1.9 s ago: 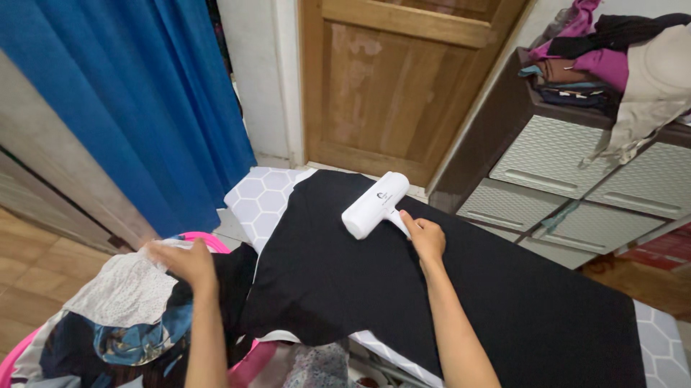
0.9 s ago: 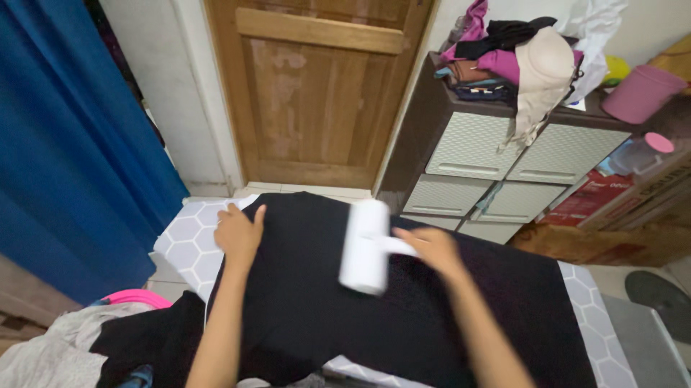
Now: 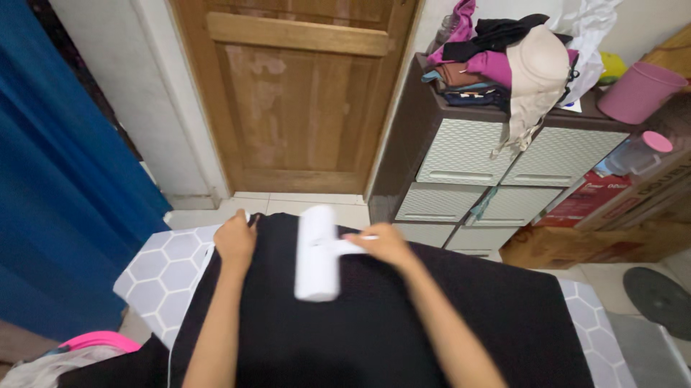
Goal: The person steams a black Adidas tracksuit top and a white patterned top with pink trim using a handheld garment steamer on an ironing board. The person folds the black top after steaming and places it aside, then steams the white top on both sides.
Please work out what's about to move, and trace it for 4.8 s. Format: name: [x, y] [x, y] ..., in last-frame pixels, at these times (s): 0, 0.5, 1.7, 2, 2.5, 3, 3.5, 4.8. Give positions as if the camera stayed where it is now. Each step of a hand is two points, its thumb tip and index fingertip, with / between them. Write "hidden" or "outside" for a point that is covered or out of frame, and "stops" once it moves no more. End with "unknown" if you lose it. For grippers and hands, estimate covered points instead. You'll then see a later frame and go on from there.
white handheld lint roller: [321, 252] [499, 280] [400, 316] [442, 345] [465, 358] outside [468, 321] [478, 275]
left hand: [259, 217]/[242, 222] [249, 226]/[240, 209] [345, 327]/[334, 299] [335, 327]/[328, 297] [404, 341]/[399, 309] [413, 351]/[407, 316] [424, 283]/[423, 253] [417, 272]/[408, 243]
right hand: [353, 241]/[366, 250] [527, 278]/[534, 289] [446, 308]/[454, 316] [483, 343]/[495, 356] [515, 352]/[525, 364] outside [509, 313]/[520, 322] [514, 262]/[522, 265]

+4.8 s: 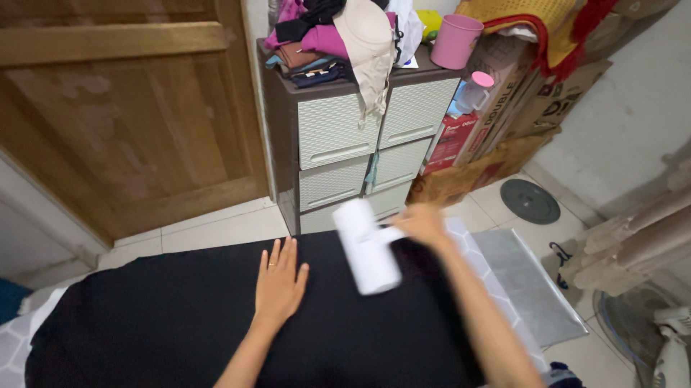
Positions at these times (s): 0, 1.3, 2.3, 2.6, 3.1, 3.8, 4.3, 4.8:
white handheld lint roller: [369, 245] [443, 241] [460, 280] [353, 317] [466, 304] [505, 317] [238, 355] [452, 314]
left hand: [304, 265]/[290, 239] [280, 273]/[281, 279] [295, 299]/[283, 271] [329, 323]/[317, 292] [324, 329]/[311, 298] [309, 341]/[298, 308] [196, 356]/[178, 329] [190, 359]/[173, 333]
right hand: [394, 222]/[404, 222] [467, 234]/[483, 243] [489, 271]/[508, 278] [388, 294]/[406, 297] [498, 296]/[517, 307] [532, 311]/[546, 321] [269, 316]/[291, 310] [473, 302]/[491, 317]

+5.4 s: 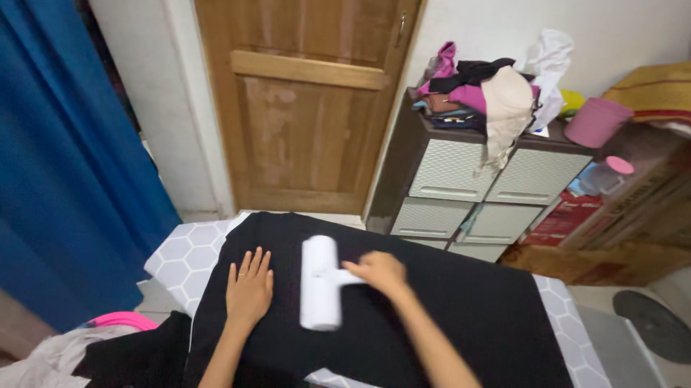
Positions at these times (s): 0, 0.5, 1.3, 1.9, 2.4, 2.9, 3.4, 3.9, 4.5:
white handheld lint roller: [323, 281] [448, 302] [514, 301] [427, 279] [479, 297] [570, 376] [631, 364] [643, 369] [643, 369]
left hand: [270, 274]/[266, 253] [282, 274]/[274, 253] [302, 245]/[302, 229] [355, 265]/[348, 242] [382, 285]/[380, 259] [381, 287]/[383, 264] [380, 290]/[382, 265] [346, 385]/[361, 347] [262, 381]/[290, 365]
right hand: [350, 268]/[368, 275] [474, 293]/[487, 310] [532, 298]/[548, 320] [449, 275]/[463, 287] [507, 296]/[524, 314] [601, 385]/outside [599, 361]/[586, 365] outside/[538, 380] outside

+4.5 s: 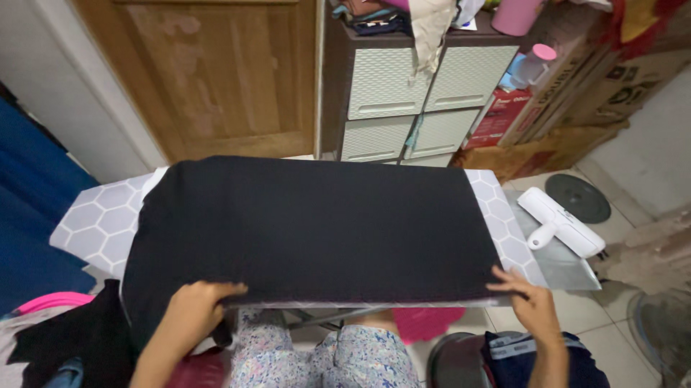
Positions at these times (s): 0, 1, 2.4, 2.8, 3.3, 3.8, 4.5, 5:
black Adidas top with white stripes: [308, 235] [323, 217] [325, 214] [314, 221] [325, 213] [324, 215] [311, 217] [324, 206]
left hand: [214, 309]/[241, 290] [248, 186]/[248, 186] [173, 244]/[155, 243] [198, 236]/[165, 241] [174, 225]/[164, 220] [171, 247]/[142, 248] [244, 222]/[235, 210] [343, 245]/[344, 226]
right hand: [517, 298]/[494, 286] [477, 191]/[484, 197] [353, 187]/[362, 183] [480, 216]/[484, 212] [485, 231]/[497, 211] [500, 238]/[509, 235] [475, 234]/[497, 233] [403, 231]/[407, 208]

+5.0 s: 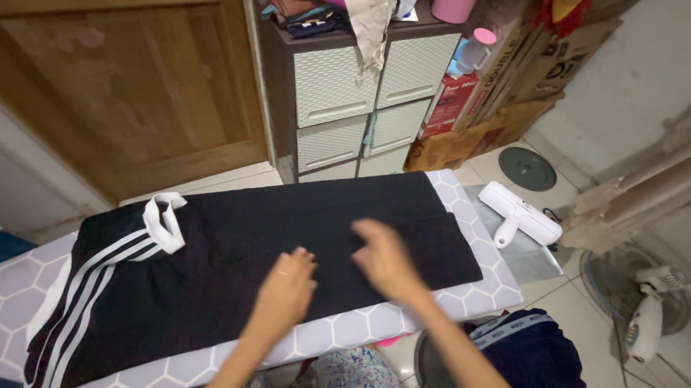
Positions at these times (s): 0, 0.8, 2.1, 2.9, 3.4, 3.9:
black Adidas top with white stripes: [270, 262] [270, 262] [265, 247] [267, 255] [275, 249] [274, 254]
left hand: [306, 281]/[305, 260] [182, 324]/[142, 301] [112, 221]/[106, 205] [96, 323]/[67, 310] [123, 300]/[119, 270] [104, 336]/[85, 282]
right hand: [367, 255]/[368, 230] [404, 243]/[401, 212] [181, 208]/[196, 202] [202, 271]/[218, 250] [197, 280]/[192, 273] [199, 301]/[192, 256]

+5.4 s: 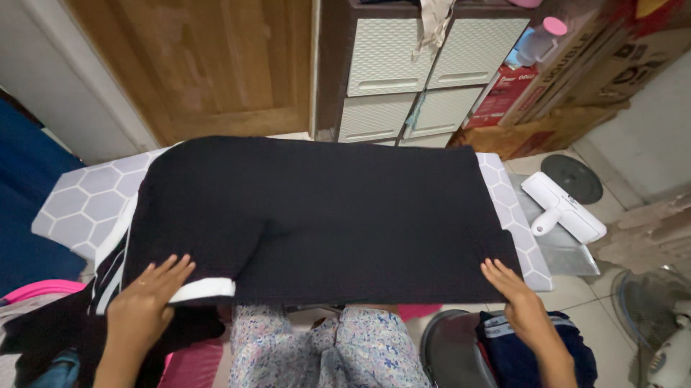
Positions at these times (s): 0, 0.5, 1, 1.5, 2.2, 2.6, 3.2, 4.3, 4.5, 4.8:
white handheld lint roller: [561, 208] [561, 208] [561, 208] [561, 208] [561, 208] [561, 208] [561, 208] [243, 202] [387, 178] [298, 177]
left hand: [164, 300]/[192, 261] [166, 314]/[187, 276] [172, 336]/[182, 288] [292, 197]/[296, 174] [286, 132]/[279, 135] [387, 191]/[389, 165] [446, 191]/[446, 163] [144, 197]/[140, 195] [143, 199]/[138, 200] [194, 165]/[169, 170]
right hand: [517, 307]/[483, 266] [518, 322]/[485, 275] [501, 328]/[480, 274] [391, 223]/[383, 200] [484, 151]/[490, 154] [407, 184]/[405, 159] [516, 200]/[547, 193] [270, 188]/[285, 191] [394, 168]/[410, 171] [321, 162]/[334, 164]

